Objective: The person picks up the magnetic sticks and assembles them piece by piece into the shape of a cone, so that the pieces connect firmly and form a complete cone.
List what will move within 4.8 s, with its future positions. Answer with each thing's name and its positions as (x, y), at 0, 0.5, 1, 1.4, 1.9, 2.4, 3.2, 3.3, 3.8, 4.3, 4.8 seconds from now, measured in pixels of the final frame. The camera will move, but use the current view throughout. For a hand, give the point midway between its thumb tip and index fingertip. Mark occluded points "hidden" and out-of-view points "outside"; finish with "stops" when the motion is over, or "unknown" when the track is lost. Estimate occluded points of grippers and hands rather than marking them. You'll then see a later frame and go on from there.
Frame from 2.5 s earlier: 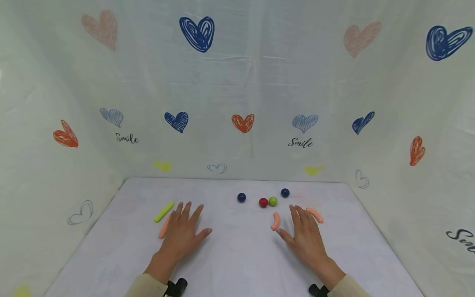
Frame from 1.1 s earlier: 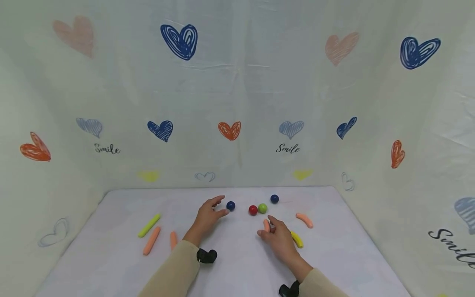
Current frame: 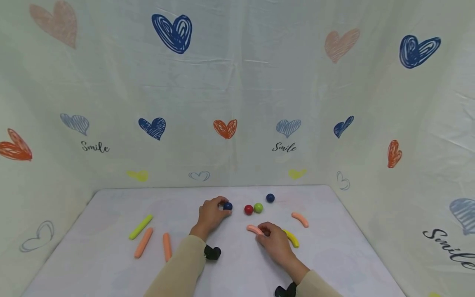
dark blue magnetic ball: (228, 207) (224, 214) (220, 227) (223, 238) (224, 243) (225, 243) (225, 242) (226, 242) (229, 245) (231, 246) (232, 248)
curved peach magnetic stick: (255, 229) (254, 231) (253, 231) (245, 234) (240, 238) (240, 240) (236, 254) (234, 257) (225, 262) (223, 257) (220, 255)
left hand: (227, 209) (224, 217) (220, 230) (222, 241) (224, 246) (227, 247) (224, 244) (224, 245) (222, 251) (225, 262) (222, 261)
right hand: (255, 234) (254, 235) (252, 235) (245, 238) (240, 242) (239, 245) (235, 256) (234, 258) (229, 266) (230, 269) (242, 258)

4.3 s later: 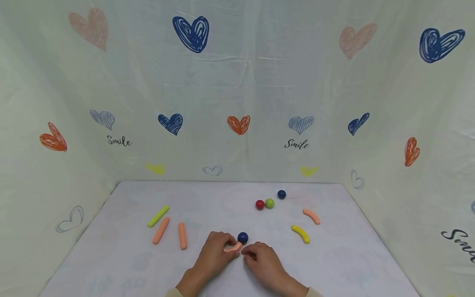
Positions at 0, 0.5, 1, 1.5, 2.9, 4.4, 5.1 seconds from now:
curved yellow magnetic stick: (302, 233) (302, 233) (302, 233) (299, 233) (295, 234) (257, 233) (255, 233)
right hand: (241, 260) (253, 250) (294, 227) (299, 233) (291, 238) (251, 237) (250, 236)

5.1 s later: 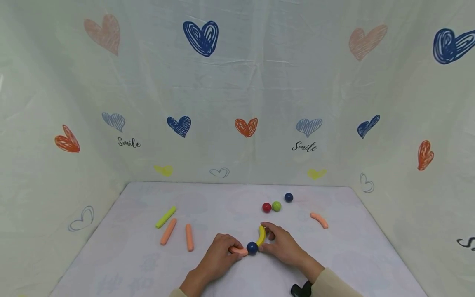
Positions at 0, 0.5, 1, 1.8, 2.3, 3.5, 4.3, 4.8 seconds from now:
dark blue magnetic ball: (252, 247) (253, 249) (254, 248) (255, 249) (255, 249) (261, 245) (267, 246) (266, 245)
curved peach magnetic stick: (239, 251) (240, 252) (241, 253) (243, 254) (243, 254) (255, 259) (261, 262) (261, 265)
left hand: (241, 256) (242, 257) (243, 258) (245, 259) (245, 260) (254, 267) (261, 269) (248, 233)
right hand: (257, 239) (258, 240) (258, 240) (258, 239) (258, 240) (260, 244) (263, 248) (263, 248)

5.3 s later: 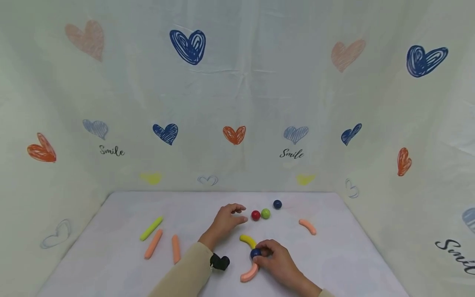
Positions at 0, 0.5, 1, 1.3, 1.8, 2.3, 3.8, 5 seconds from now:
red magnetic ball: (255, 215) (255, 215) (252, 217) (250, 216) (236, 219) (232, 234) stops
left hand: (244, 216) (253, 215) (251, 219) (250, 217) (236, 221) (231, 236) (235, 238) (235, 239)

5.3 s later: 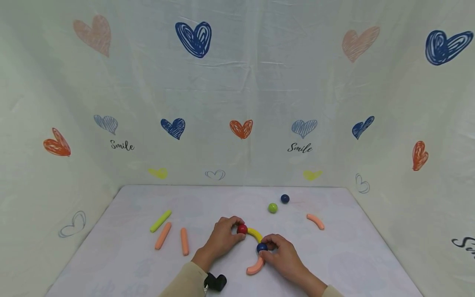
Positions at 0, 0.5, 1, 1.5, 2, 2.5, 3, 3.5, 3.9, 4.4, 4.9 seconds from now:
dark blue magnetic ball: (262, 248) (261, 249) (259, 251) (259, 252) (253, 258) (248, 257) (248, 255) (241, 251) (240, 250) (236, 249) hidden
curved peach magnetic stick: (257, 267) (255, 267) (250, 266) (249, 266) (240, 259) (238, 253) (237, 243) (237, 234) stops
curved yellow magnetic stick: (256, 233) (257, 234) (258, 236) (258, 236) (266, 249) (258, 258) (262, 256) (255, 262) (253, 262) (247, 264) (252, 264)
red magnetic ball: (243, 229) (244, 228) (247, 227) (247, 227) (266, 234) (268, 239) (269, 240) (270, 249) (268, 255) (260, 261) (260, 260)
left hand: (242, 234) (243, 232) (242, 244) (248, 274) (237, 262) (239, 255) (250, 260) (242, 256) (241, 255) (238, 254) (262, 265)
right hand: (258, 252) (258, 252) (255, 255) (255, 255) (253, 262) (255, 258) (266, 239) (262, 251) (271, 245) (293, 231) (317, 218)

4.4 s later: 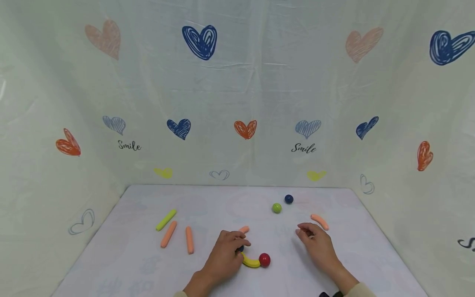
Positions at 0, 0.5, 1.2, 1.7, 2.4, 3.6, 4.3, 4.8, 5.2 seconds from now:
curved peach magnetic stick: (321, 220) (317, 219) (311, 222) (311, 221) (311, 221) (281, 243) (273, 244) (272, 244) (271, 241)
left hand: (243, 253) (266, 264) (261, 264) (259, 259) (239, 248) (239, 248) (239, 248) (239, 250) (241, 256)
right hand: (297, 231) (321, 218) (313, 229) (310, 222) (308, 223) (276, 247) (267, 249) stops

